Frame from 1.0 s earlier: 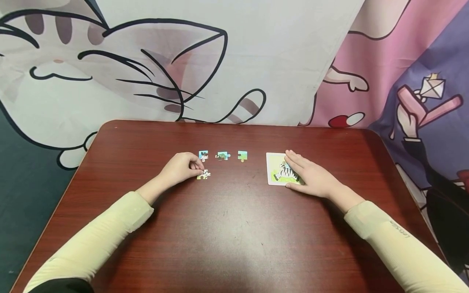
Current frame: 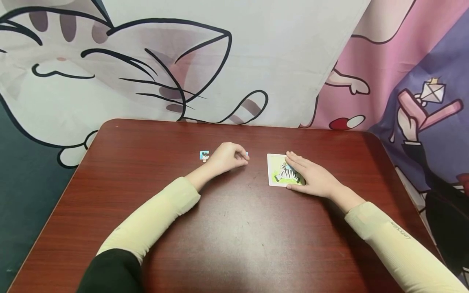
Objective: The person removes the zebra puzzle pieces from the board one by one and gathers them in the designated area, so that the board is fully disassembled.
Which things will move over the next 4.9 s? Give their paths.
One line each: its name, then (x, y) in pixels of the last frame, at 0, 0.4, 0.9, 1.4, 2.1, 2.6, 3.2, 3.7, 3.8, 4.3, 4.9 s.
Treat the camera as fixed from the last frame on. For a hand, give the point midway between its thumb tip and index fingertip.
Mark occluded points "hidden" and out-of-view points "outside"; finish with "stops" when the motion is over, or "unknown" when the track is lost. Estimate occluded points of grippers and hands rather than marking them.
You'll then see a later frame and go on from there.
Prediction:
puzzle piece with zebra stripes: (287, 170) (287, 170) (287, 170) (287, 170) (287, 170) (289, 169) (289, 170) (288, 169) (288, 169) (282, 164) (252, 162)
left hand: (247, 162) (266, 162) (279, 163) (284, 166) (284, 169) (284, 168) (288, 164) (290, 161) (289, 160) (281, 158) (253, 154)

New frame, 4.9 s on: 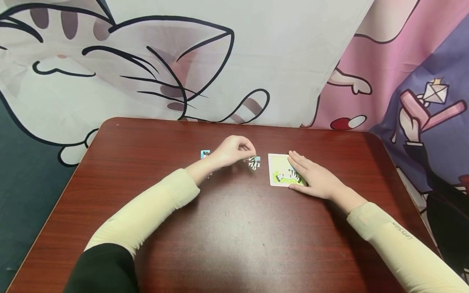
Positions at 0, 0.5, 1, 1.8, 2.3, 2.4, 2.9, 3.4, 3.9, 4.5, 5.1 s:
puzzle piece with zebra stripes: (254, 162) (232, 166) (224, 171) stops
left hand: (254, 154) (232, 157) (223, 162) (222, 164) (222, 164) (222, 165) (223, 164) (239, 161) (264, 162) (281, 164) (289, 166)

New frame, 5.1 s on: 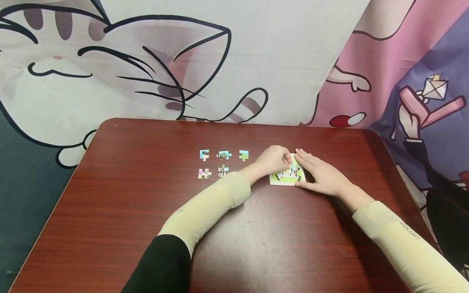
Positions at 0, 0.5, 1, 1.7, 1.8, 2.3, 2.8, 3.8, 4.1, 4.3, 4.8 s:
blue and green puzzle piece with zebra tail: (296, 168) (296, 168) (296, 168) (296, 167) (296, 168) (298, 167) (299, 169) (271, 173) (261, 172) (255, 173) (247, 173)
left hand: (288, 165) (290, 167) (292, 168) (292, 168) (292, 168) (295, 166) (295, 166) (268, 169) (258, 169) (252, 170) (243, 169)

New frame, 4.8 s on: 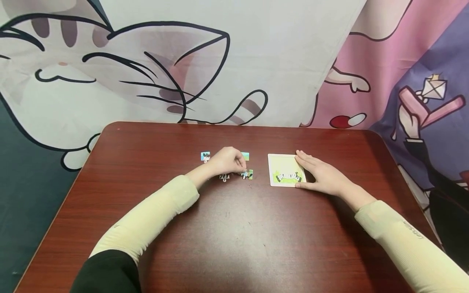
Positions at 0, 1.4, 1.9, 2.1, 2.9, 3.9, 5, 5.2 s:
left hand: (244, 171) (240, 169) (252, 167) (260, 168) (278, 174) stops

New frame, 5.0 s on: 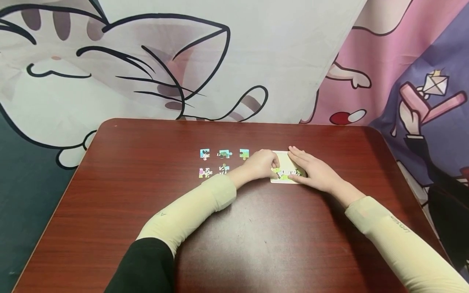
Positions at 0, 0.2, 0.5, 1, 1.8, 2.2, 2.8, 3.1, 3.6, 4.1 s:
green corner puzzle piece with zebra hoof: (279, 173) (279, 174) (279, 174) (279, 174) (254, 176) (234, 186) (209, 190) (205, 193) stops
left hand: (278, 173) (278, 173) (278, 172) (279, 167) (253, 169) (233, 177) (207, 184) (203, 186) stops

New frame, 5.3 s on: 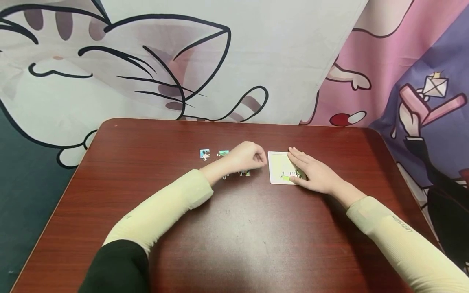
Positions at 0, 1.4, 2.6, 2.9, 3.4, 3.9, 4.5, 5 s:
green edge puzzle piece with zebra belly: (289, 176) (289, 176) (290, 176) (291, 176) (281, 175) (261, 172) (234, 179) (229, 187)
left hand: (263, 165) (284, 177) (284, 176) (285, 174) (280, 170) (259, 167) (231, 175) (225, 183)

